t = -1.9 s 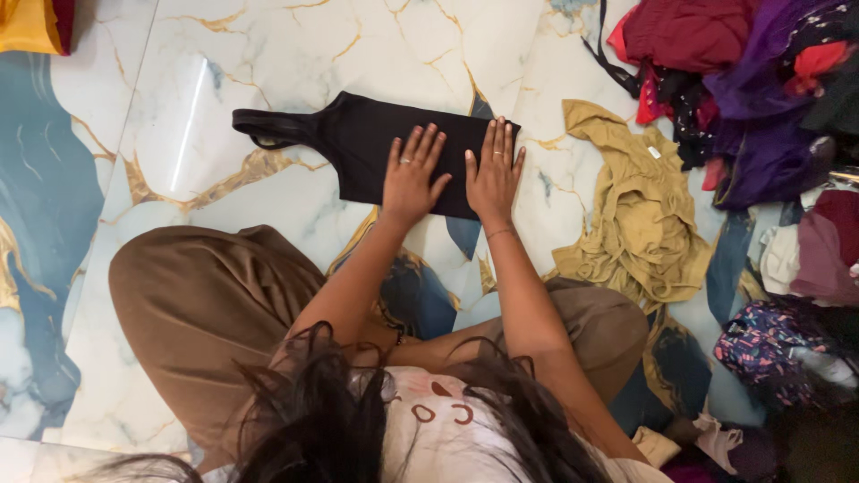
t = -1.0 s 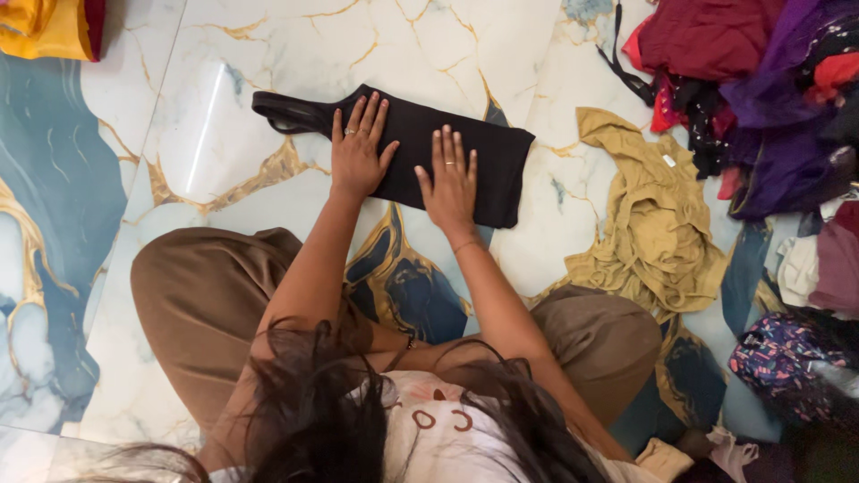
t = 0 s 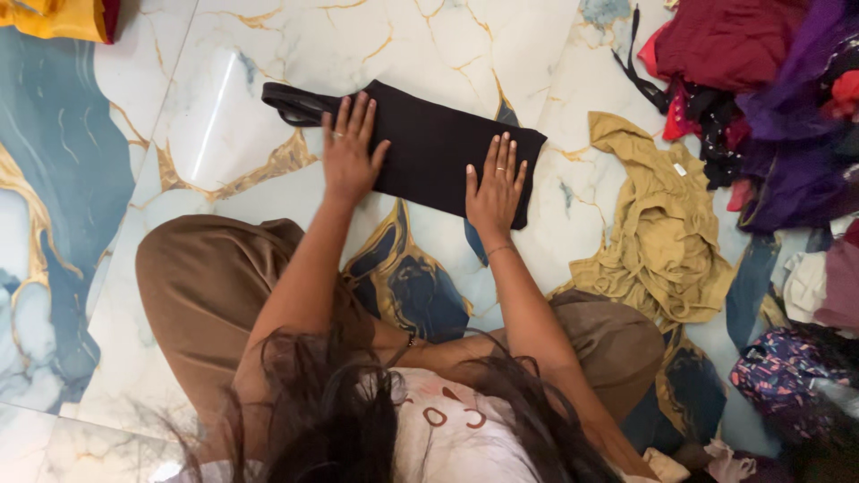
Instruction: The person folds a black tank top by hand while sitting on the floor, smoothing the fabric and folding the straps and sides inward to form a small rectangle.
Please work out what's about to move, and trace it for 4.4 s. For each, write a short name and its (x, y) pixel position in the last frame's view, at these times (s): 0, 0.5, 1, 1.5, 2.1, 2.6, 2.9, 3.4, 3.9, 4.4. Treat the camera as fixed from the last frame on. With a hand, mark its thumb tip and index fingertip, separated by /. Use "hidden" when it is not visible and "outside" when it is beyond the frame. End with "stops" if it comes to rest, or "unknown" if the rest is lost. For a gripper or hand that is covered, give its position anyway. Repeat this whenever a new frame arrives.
black tank top: (424, 149) (424, 149) (423, 148) (424, 149) (424, 148) (429, 146) (425, 143) (434, 140) (461, 139) (468, 144)
left hand: (391, 141)/(375, 101) (286, 112)/(238, 105) (355, 108)/(353, 116) (357, 115)/(324, 97) (343, 107)/(338, 106) (344, 112)/(339, 120) (346, 111)/(342, 118) (380, 114)/(373, 116) (449, 139)/(432, 100) (402, 181)/(373, 140)

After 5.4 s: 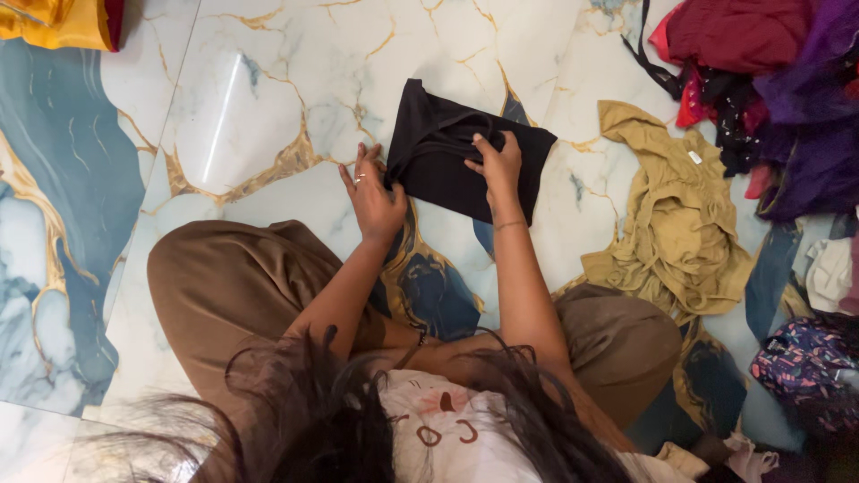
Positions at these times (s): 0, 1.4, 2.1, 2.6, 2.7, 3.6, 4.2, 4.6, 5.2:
black tank top: (464, 153) (464, 153) (463, 147) (471, 149) (471, 149) (470, 115) (455, 131) (450, 135) (456, 146)
left hand: (392, 186)/(382, 157) (387, 180)/(389, 162) (392, 184)/(396, 154) (392, 177)/(393, 158) (393, 177)/(393, 156) (403, 173)/(389, 146) (400, 171)/(384, 135) stops
right hand: (480, 134)/(485, 132) (434, 85)/(446, 74) (471, 163)/(476, 140) (488, 177)/(481, 161) (472, 163)/(468, 152) (405, 115)/(401, 92) (402, 157)/(393, 125) (450, 140)/(473, 101) (400, 171)/(388, 138)

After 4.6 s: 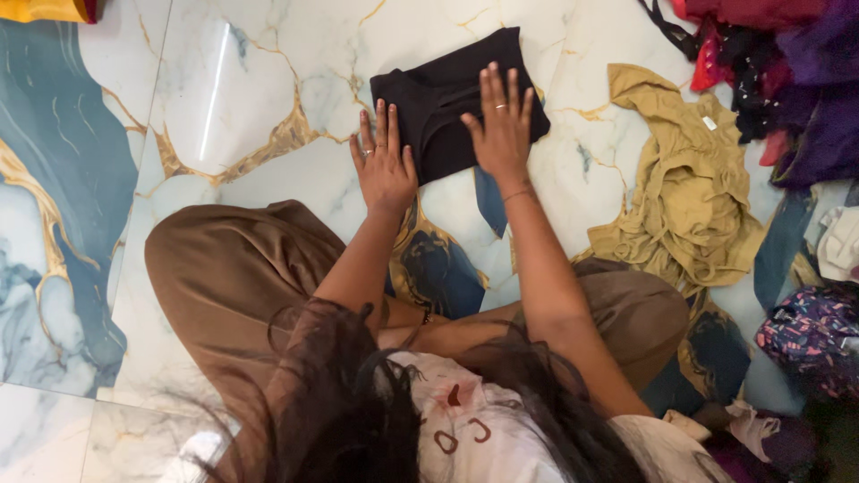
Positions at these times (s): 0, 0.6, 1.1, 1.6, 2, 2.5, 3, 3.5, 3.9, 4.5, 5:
black tank top: (459, 107) (466, 120) (462, 126) (463, 121) stops
left hand: (405, 148)/(391, 105) (402, 149)/(388, 107) (404, 147)/(394, 106) (424, 153)/(394, 105) stops
right hand: (459, 113)/(484, 70) (405, 146)/(392, 110) (472, 97)/(485, 52) (438, 156)/(450, 110) (473, 134)/(496, 90) (498, 145)/(514, 99) (405, 131)/(401, 83) (478, 81)/(489, 36) (466, 131)/(479, 79) (530, 108)/(555, 75) (528, 101)/(537, 94)

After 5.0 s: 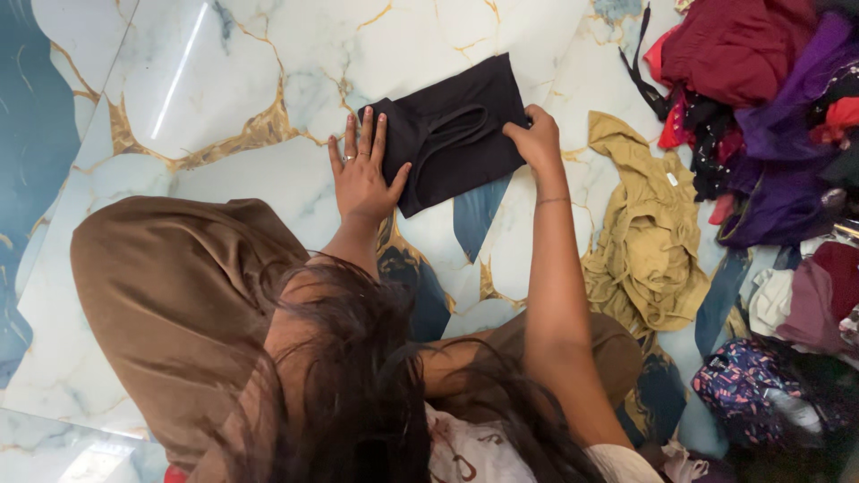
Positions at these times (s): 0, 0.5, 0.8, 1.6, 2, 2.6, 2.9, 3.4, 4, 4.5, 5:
black tank top: (448, 136) (427, 138) (419, 140) (414, 140) (411, 142) (420, 140) (403, 143) (394, 146) (421, 138) (433, 135) (425, 135)
left hand: (409, 166)/(381, 114) (407, 164)/(379, 112) (407, 164)/(380, 112) (407, 165)/(378, 112) (406, 165)/(376, 115) (405, 166)/(377, 113) (394, 165)/(375, 126) (394, 161)/(378, 125) (378, 168)/(368, 112) (384, 158)/(369, 111) (401, 162)/(394, 118)
right hand: (507, 128)/(515, 122) (464, 144)/(474, 110) (440, 154)/(451, 128) (425, 153)/(435, 124) (417, 160)/(435, 121) (455, 123)/(462, 107) (390, 159)/(408, 124) (402, 150)/(394, 135) (409, 146)/(424, 109) (445, 120)/(463, 108) (402, 151)/(413, 112)

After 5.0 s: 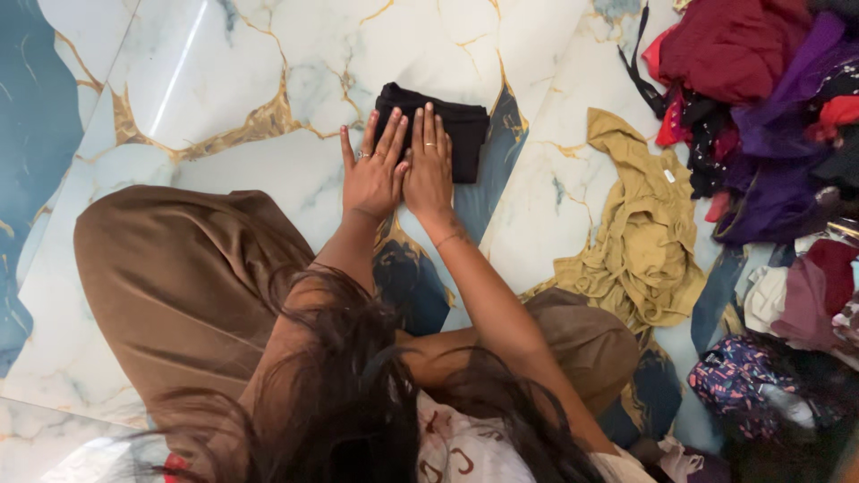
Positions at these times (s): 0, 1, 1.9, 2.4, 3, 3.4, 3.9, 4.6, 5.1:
right hand: (410, 150)/(422, 111) (403, 144)/(405, 112) (408, 96)/(427, 54) (416, 76)/(425, 57) (384, 97)/(383, 94) (377, 94)/(389, 89) (376, 76)/(396, 82) (403, 46)/(404, 52) (379, 106)/(383, 91)

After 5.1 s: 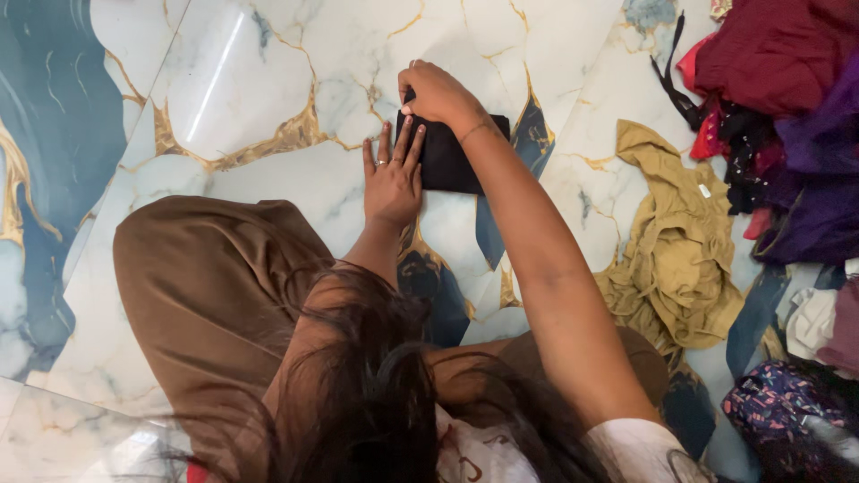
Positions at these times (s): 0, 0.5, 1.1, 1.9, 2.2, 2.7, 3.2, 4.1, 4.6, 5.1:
black tank top: (451, 148) (452, 146) (454, 145) (456, 146) (458, 146) (457, 144) (457, 143) (475, 115) (470, 127) (462, 135)
left hand: (416, 167)/(422, 125) (417, 167)/(422, 127) (417, 167)/(423, 125) (416, 167)/(423, 126) (416, 168)/(422, 127) (416, 166)/(423, 125) (419, 164)/(421, 124) (415, 162)/(409, 119) (419, 163)/(402, 133) (403, 171)/(420, 124)
right hand: (403, 114)/(406, 98) (414, 116)/(423, 96) (450, 114)/(460, 101) (497, 133)/(502, 126) (519, 125)/(525, 122) (505, 114)/(520, 106) (425, 147)/(428, 110) (461, 141)/(480, 116) (436, 140)/(446, 99) (426, 149)/(442, 109)

